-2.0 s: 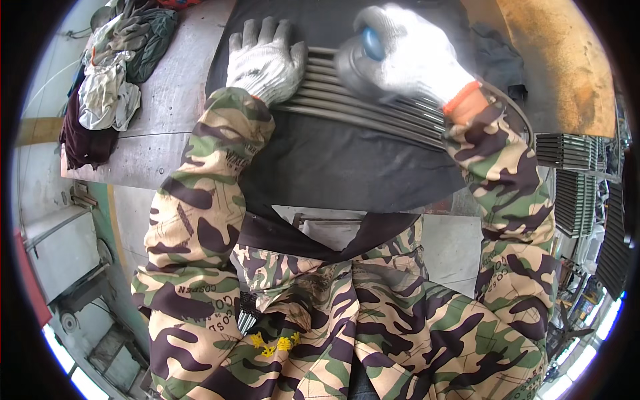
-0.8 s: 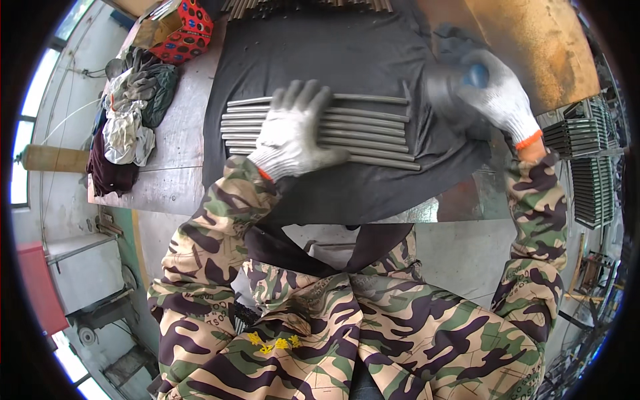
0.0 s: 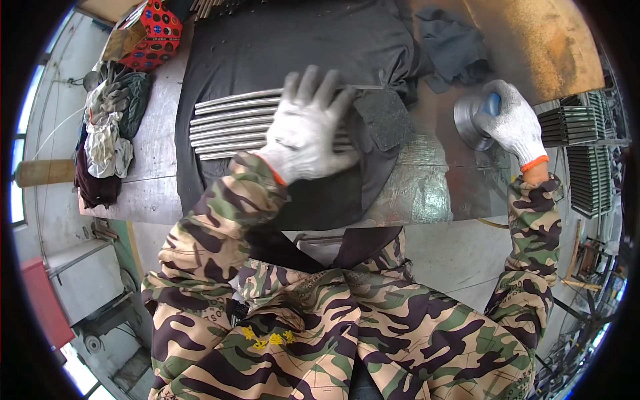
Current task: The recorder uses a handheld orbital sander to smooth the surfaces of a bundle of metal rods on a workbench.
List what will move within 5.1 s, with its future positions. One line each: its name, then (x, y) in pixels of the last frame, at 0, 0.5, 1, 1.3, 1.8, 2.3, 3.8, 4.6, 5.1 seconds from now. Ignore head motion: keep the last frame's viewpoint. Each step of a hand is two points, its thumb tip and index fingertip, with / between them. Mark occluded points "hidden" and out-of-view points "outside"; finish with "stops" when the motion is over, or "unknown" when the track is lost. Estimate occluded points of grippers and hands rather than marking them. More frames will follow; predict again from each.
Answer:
bundle of metal rods: (280, 122) (280, 122) (288, 121) (298, 113) (288, 108) (291, 114) (296, 111) (318, 105) (259, 111)
dark gray scouring pad: (384, 119) (431, 133) (447, 172) (460, 183) (461, 163) hidden hidden hidden hidden
left hand: (348, 152)/(346, 87) (415, 190)/(423, 143) (293, 155)/(282, 84) (305, 136)/(288, 75) (249, 138)/(232, 79) (257, 146)/(226, 90) (240, 121)/(229, 88) (230, 116)/(216, 83) (231, 110)/(221, 79)
right hand: (482, 113)/(489, 90) (430, 131)/(437, 99) (439, 174)/(449, 136) (458, 192)/(466, 162) (466, 153)/(458, 140) (425, 125)/(420, 115) (260, 130)/(251, 96) (245, 119)/(243, 86) (275, 100)/(274, 74)

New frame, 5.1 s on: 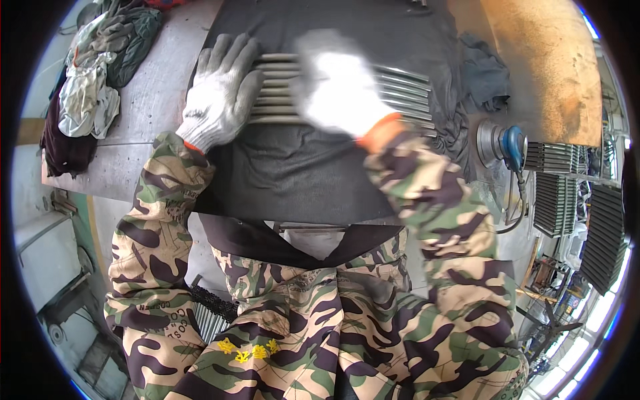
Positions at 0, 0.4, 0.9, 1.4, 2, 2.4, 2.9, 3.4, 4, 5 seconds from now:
bundle of metal rods: (295, 88) (307, 87) (298, 88) (348, 91) (324, 84) (327, 74) (349, 81) (336, 83) (350, 78) (317, 87)
dark gray scouring pad: hidden hidden hidden hidden (402, 96) (387, 90) (403, 101) (418, 111) hidden hidden
left hand: (254, 79)/(251, 42) (263, 72)/(255, 36) (266, 67)/(256, 32) (262, 70)/(262, 41) (273, 92)/(266, 47) (295, 70)/(280, 29) (271, 76)/(257, 30) (270, 77)/(259, 35) (271, 70)/(259, 25) (252, 96)/(240, 50)
right hand: (303, 81)/(307, 53) (380, 70)/(388, 45) (311, 78)/(317, 36) (256, 130)/(274, 59) (389, 114)/(407, 63) (363, 110)/(382, 59) (259, 116)/(270, 49) (413, 129)/(424, 77) (263, 90)/(264, 48) (352, 84)/(356, 54)

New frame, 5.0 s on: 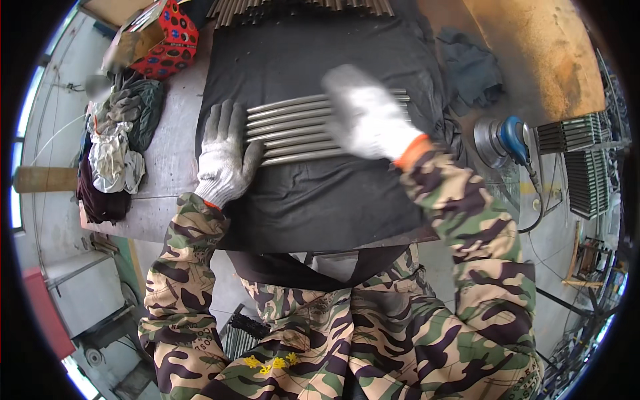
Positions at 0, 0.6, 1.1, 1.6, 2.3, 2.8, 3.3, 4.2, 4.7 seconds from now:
bundle of metal rods: (310, 126) (339, 121) (324, 122) (322, 115) (320, 109) (333, 111) (321, 111) (310, 111) (325, 105)
blue-gray rag: (470, 70) (470, 70) (470, 70) (470, 70) (470, 70) (474, 67) (464, 61) (385, 102) (310, 128)
left hand: (255, 144)/(236, 106) (259, 141)/(240, 105) (253, 142)/(231, 104) (269, 128)/(244, 92) (265, 119)/(241, 88) (264, 115)/(245, 85) (256, 115)/(235, 88) (262, 106)/(243, 85) (210, 114)/(214, 90)
right hand: (338, 117)/(335, 88) (278, 146)/(269, 108) (250, 153)/(245, 113) (410, 120)/(409, 87) (438, 127)/(441, 103) (469, 72)/(481, 56) (455, 68)/(470, 43) (404, 94)/(407, 68) (239, 142)/(235, 122)

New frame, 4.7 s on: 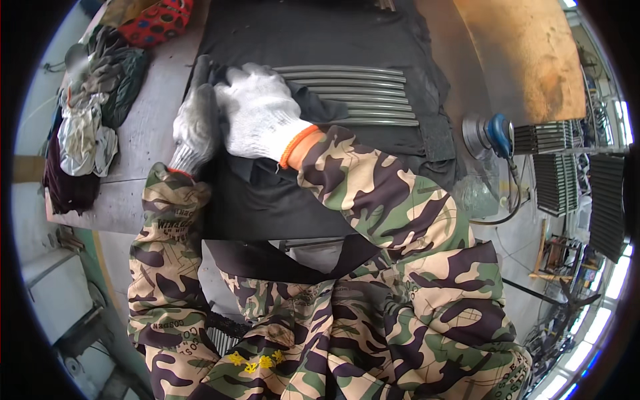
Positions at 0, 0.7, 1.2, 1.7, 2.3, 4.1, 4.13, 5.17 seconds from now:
bundle of metal rods: (320, 87) (311, 88) (335, 85) (307, 88) (308, 87) (313, 87) (313, 86) (316, 104)
blue-gray rag: (305, 108) (400, 91) (333, 89) (332, 85) (360, 80) (465, 80) stops
left hand: (199, 86)/(203, 63) (251, 82)/(236, 53) (247, 87)/(232, 50) (268, 86)/(244, 47) (255, 84)/(237, 50) (255, 119)/(238, 61) (255, 121)/(240, 60) (260, 125)/(256, 103)
right hand: (227, 118)/(224, 97) (408, 81)/(411, 60) (262, 101)/(259, 66) (340, 82)/(346, 69) (365, 76)/(366, 53) (376, 107)/(375, 56) (377, 110)/(376, 59) (374, 111)/(368, 96)

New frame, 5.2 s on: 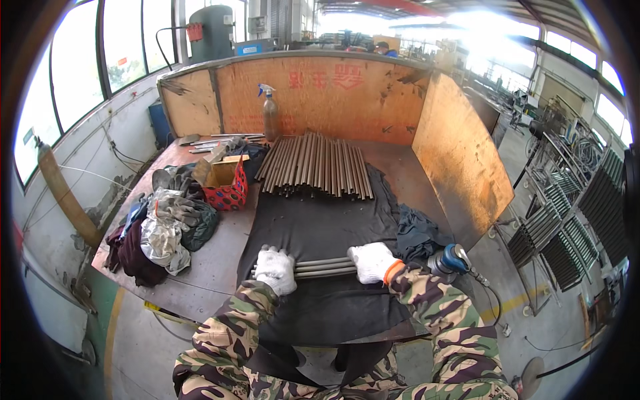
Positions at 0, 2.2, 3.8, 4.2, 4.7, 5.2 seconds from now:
bundle of metal rods: (323, 267) (318, 219) (322, 344) (271, 365) outside outside
blue-gray rag: (419, 233) (398, 217) (360, 252) (219, 314) (274, 252) (323, 261)
left hand: (287, 279)/(285, 264) (331, 291)/(327, 284) (309, 393)/(303, 383) outside/(289, 396) outside outside
right hand: (362, 268)/(357, 259) (406, 220)/(404, 206) (374, 243)/(362, 241) (222, 277)/(210, 273) (282, 206)/(277, 199) (343, 233)/(347, 239)

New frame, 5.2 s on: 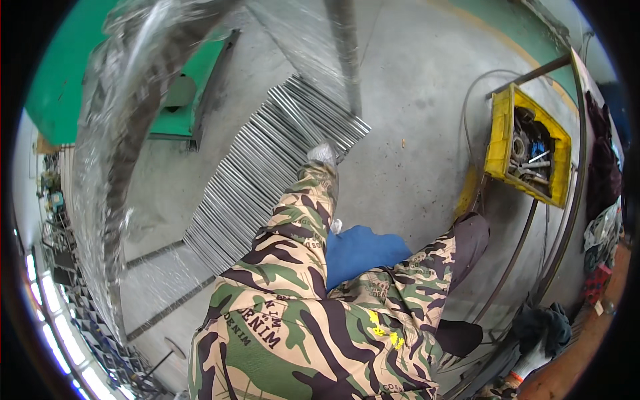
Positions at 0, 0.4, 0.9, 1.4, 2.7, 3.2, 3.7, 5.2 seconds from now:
bundle of metal rods: (300, 120) (330, 118) (319, 112) hidden hidden hidden hidden hidden
blue-gray rag: (542, 326) (526, 354) (525, 342) (527, 334) hidden (483, 395) outside hidden
left hand: (332, 162)/(330, 156) (320, 132)/(318, 132) (339, 135)/(319, 138) (339, 148)/(327, 120) (262, 253)/(251, 242) (274, 238)/(268, 226) (318, 185)/(318, 176) (504, 334)/(508, 324)
right hand: (546, 318)/(540, 319) (528, 325)/(521, 332) (531, 324)/(521, 330) (527, 323)/(519, 317) unknown

